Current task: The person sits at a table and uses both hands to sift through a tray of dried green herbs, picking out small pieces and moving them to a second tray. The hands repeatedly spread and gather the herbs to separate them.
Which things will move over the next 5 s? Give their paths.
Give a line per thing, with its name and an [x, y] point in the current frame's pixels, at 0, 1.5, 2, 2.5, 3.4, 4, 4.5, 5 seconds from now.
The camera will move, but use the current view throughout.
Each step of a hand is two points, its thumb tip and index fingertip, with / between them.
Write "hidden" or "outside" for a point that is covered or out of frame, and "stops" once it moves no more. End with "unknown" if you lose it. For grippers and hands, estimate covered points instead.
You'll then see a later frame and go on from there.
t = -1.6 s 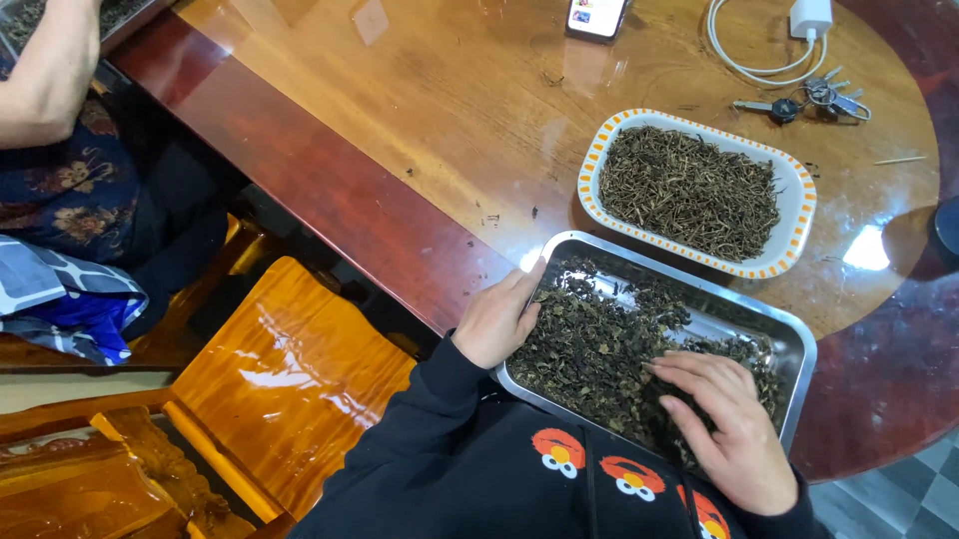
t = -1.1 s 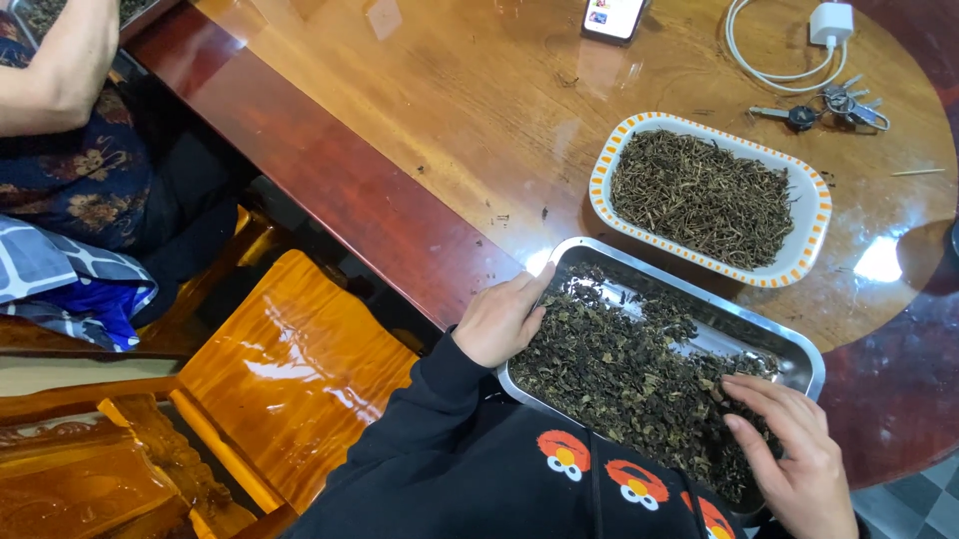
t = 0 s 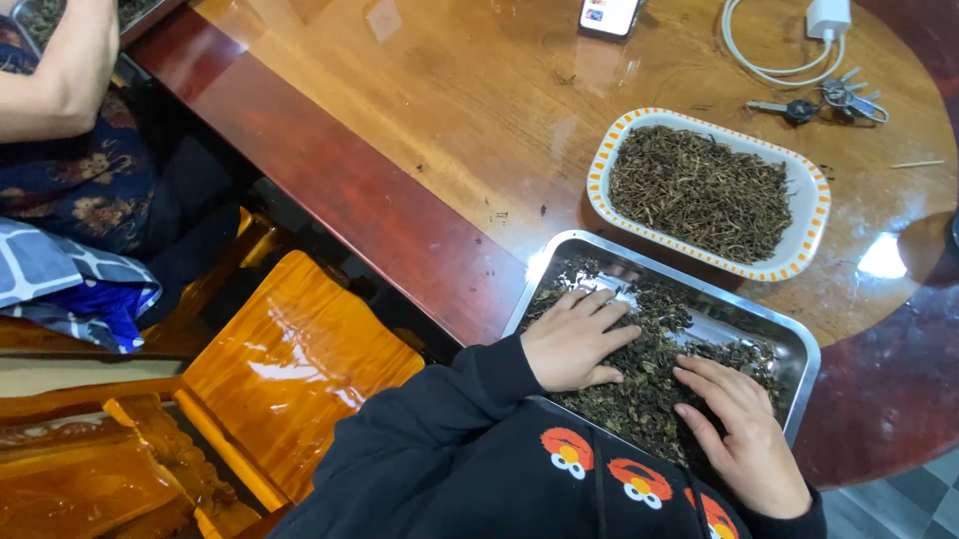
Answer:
left hand: [619, 379]/[638, 328] [620, 382]/[629, 344] [619, 384]/[626, 346] [619, 384]/[626, 349] stops
right hand: [680, 410]/[675, 371] [661, 370]/[652, 333] [658, 365]/[658, 360] [661, 356]/[656, 323] [689, 348]/[686, 341] stops

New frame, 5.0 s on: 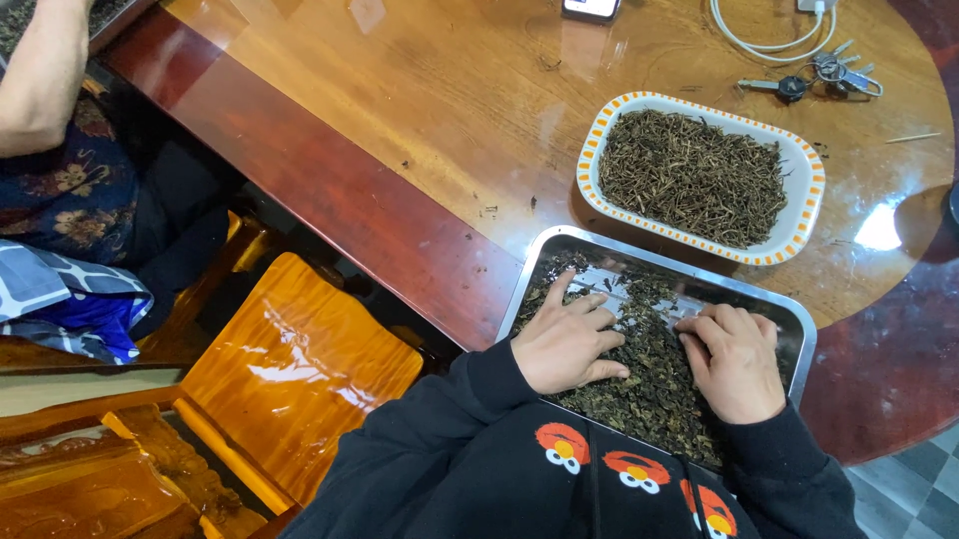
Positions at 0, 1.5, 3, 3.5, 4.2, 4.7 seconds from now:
left hand: [628, 377]/[617, 343] [609, 347]/[608, 323] [612, 308]/[619, 296] [611, 320]/[604, 313] stops
right hand: [684, 335]/[681, 330] [668, 343]/[668, 337] [730, 318]/[716, 310] [652, 308]/[656, 309] [660, 298]/[661, 302] [669, 299]/[673, 302]

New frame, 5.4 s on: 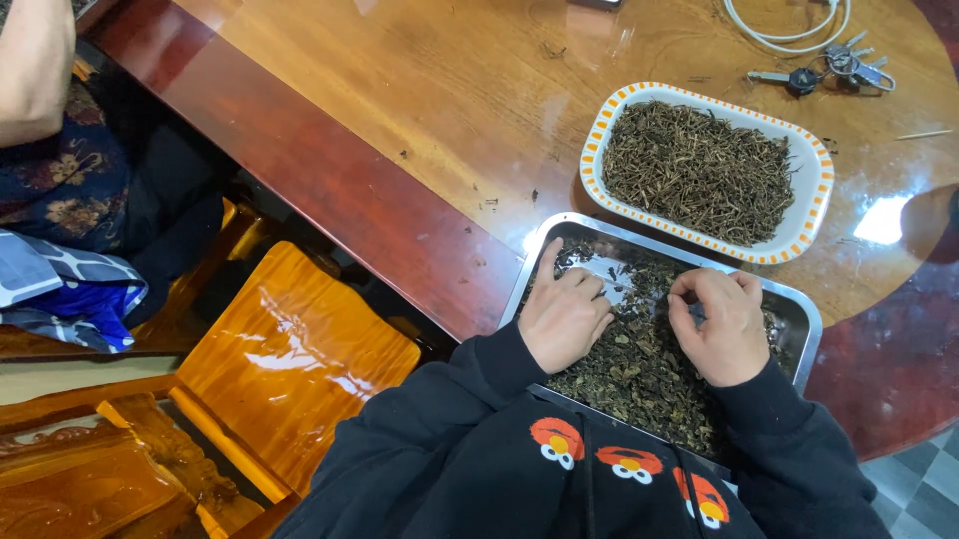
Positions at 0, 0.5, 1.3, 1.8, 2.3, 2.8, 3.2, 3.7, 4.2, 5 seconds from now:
pile of dried green herb leaves: [641, 349] [642, 349] [641, 351] [640, 351] [651, 352] [671, 357] [651, 353] [671, 356] [651, 347] [639, 346]
left hand: [611, 313]/[597, 309] [612, 314]/[598, 311] [612, 313]/[597, 310] [611, 313]/[597, 309] [611, 314]/[595, 307] [611, 309]/[598, 310] [611, 310]/[600, 306] [626, 325]/[639, 302] [602, 315]/[613, 308] [589, 290]/[607, 287]
right hand: [673, 293]/[676, 301] [672, 295]/[674, 302] [668, 299]/[670, 299] [664, 299]/[656, 297] [693, 277]/[689, 268] [760, 290]/[759, 269] [702, 369]/[699, 325] [762, 318]/[755, 298] [689, 337]/[691, 310] [652, 352]/[651, 331]

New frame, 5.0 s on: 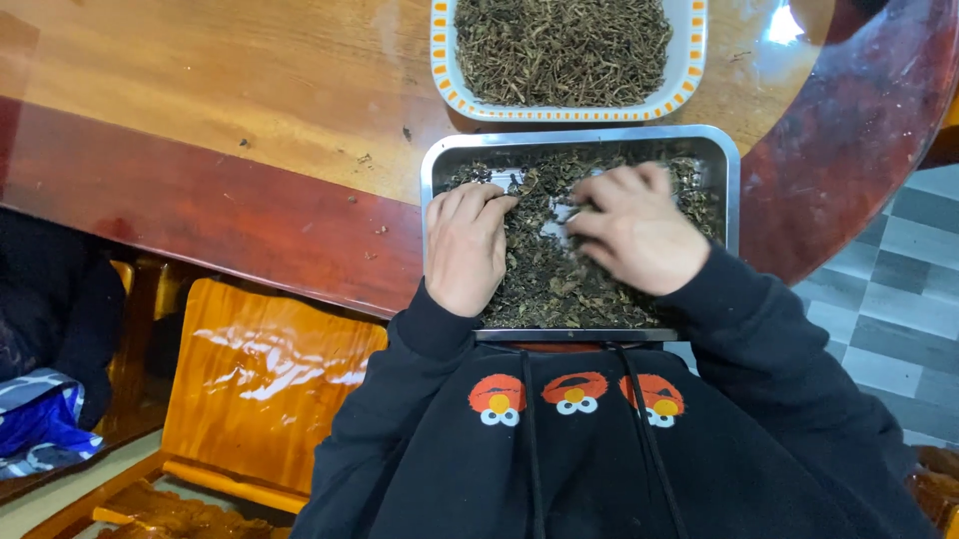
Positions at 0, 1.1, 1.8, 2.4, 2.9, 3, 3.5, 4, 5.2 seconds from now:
left hand: [496, 217]/[513, 205] [521, 215]/[519, 211] [518, 213]/[516, 212] [517, 212]/[518, 213] [513, 213]/[513, 227] [513, 215]/[512, 227] [517, 212]/[513, 226] [515, 213]/[513, 226] [536, 229]/[534, 229]
right hand: [583, 251]/[575, 231] [547, 210]/[553, 209] [542, 211]/[543, 209] [549, 213]/[549, 210] [581, 161]/[571, 128] [577, 185]/[568, 150] [584, 244]/[578, 235] [609, 240]/[606, 238] [621, 239]/[634, 241]

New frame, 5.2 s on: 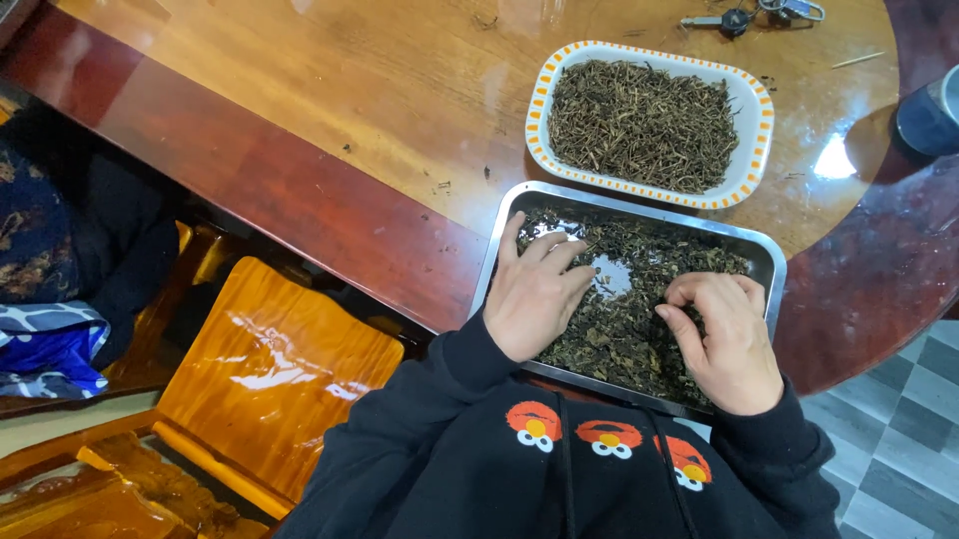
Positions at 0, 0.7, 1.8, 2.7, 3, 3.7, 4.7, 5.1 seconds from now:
left hand: [588, 279]/[586, 280] [559, 266]/[561, 270] [579, 262]/[580, 262] [571, 249]/[572, 242] [572, 245]/[569, 247] [569, 236]/[585, 230] stops
right hand: [663, 307]/[674, 311] [697, 311]/[705, 314] [688, 314]/[688, 297] [589, 287]/[598, 278] [595, 278]/[603, 276] [640, 249]/[635, 248] [655, 266]/[659, 266] [626, 299]/[628, 297]

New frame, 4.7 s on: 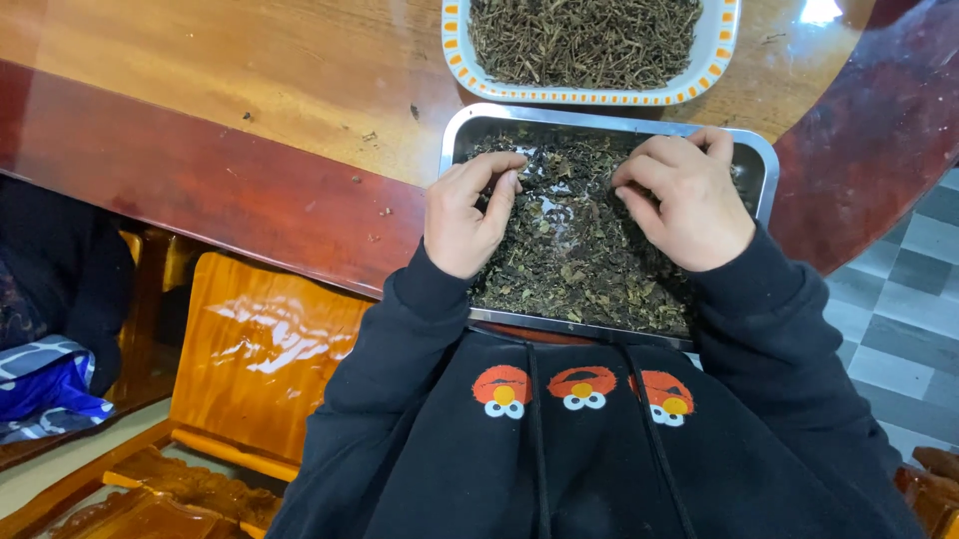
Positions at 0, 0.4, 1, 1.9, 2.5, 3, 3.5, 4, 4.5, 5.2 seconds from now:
left hand: [510, 171]/[525, 162] [510, 171]/[526, 164] [576, 231]/[570, 217] [484, 165]/[501, 166] [477, 166]/[497, 187] [565, 238]/[564, 213] [549, 199]/[549, 199] [507, 170]/[507, 169] [472, 156]/[488, 171] [504, 174]/[507, 179]
right hand: [620, 188]/[624, 187] [595, 229]/[596, 227] [577, 223]/[583, 221] [587, 232]/[587, 232] [541, 246]/[544, 242] [566, 230]/[567, 226] [539, 247]/[536, 192] [577, 235]/[564, 208] [634, 188]/[630, 153] [598, 193]/[605, 196]

